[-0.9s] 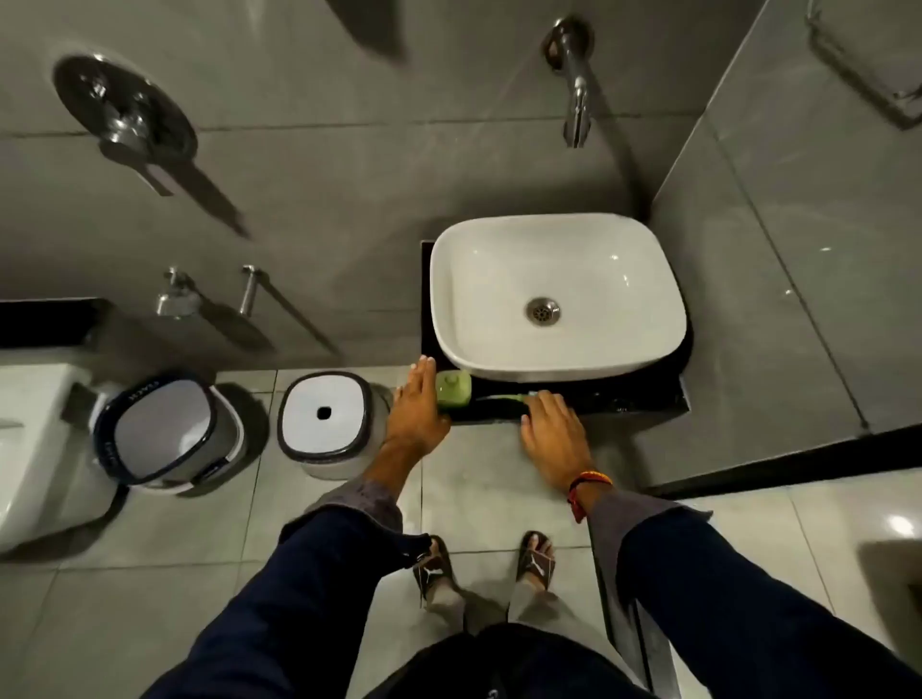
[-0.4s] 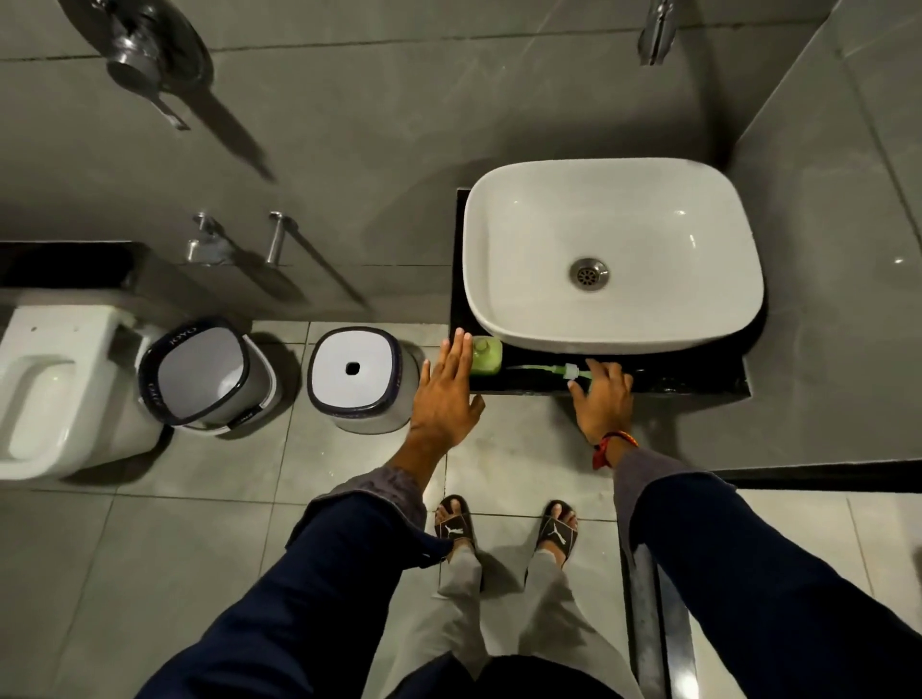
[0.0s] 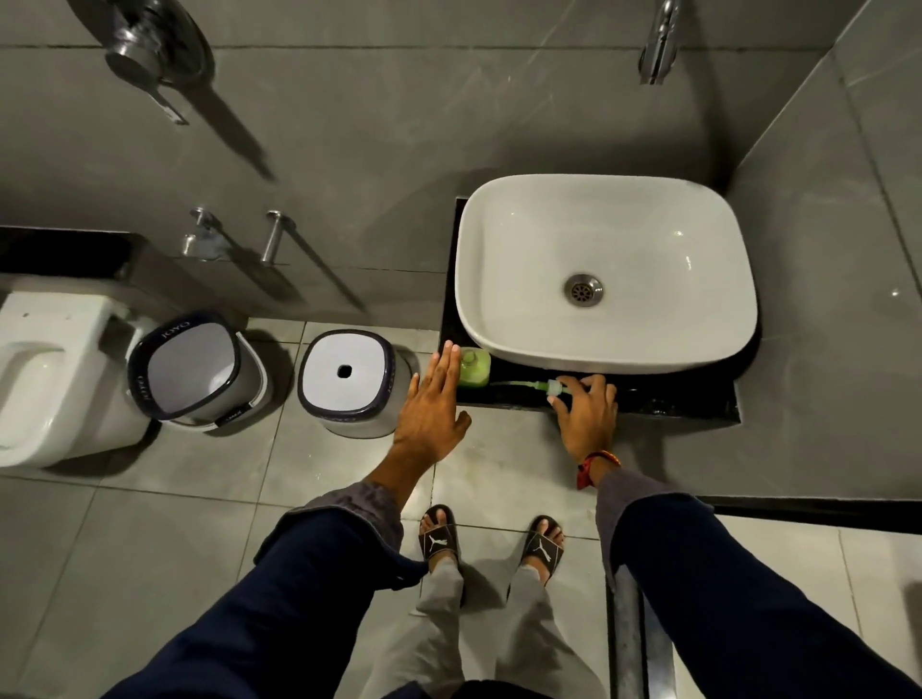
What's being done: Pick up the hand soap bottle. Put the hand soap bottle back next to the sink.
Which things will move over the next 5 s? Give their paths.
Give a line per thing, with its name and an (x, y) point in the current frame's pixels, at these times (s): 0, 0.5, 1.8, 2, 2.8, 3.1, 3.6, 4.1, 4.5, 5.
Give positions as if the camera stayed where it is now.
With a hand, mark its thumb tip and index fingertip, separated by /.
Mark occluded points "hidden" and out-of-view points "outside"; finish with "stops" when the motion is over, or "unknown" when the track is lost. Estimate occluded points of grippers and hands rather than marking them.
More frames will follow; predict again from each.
soap pump with dip tube: (552, 388) (517, 385) (445, 358) (443, 357) (449, 357) (450, 356) (451, 355) (451, 353) (450, 349) (453, 346)
left hand: (468, 411)/(452, 347) (465, 408)/(454, 342) (460, 404)/(452, 349) (458, 409)/(448, 353) (451, 410)/(451, 354) stops
right hand: (555, 396)/(565, 380) (517, 396)/(530, 385) (464, 362)/(479, 349) (463, 373)/(480, 345) (459, 366)/(481, 354) (465, 367)/(479, 350) (460, 367)/(476, 344) (454, 371)/(477, 345) (456, 364)/(477, 348) (454, 360)/(479, 348)

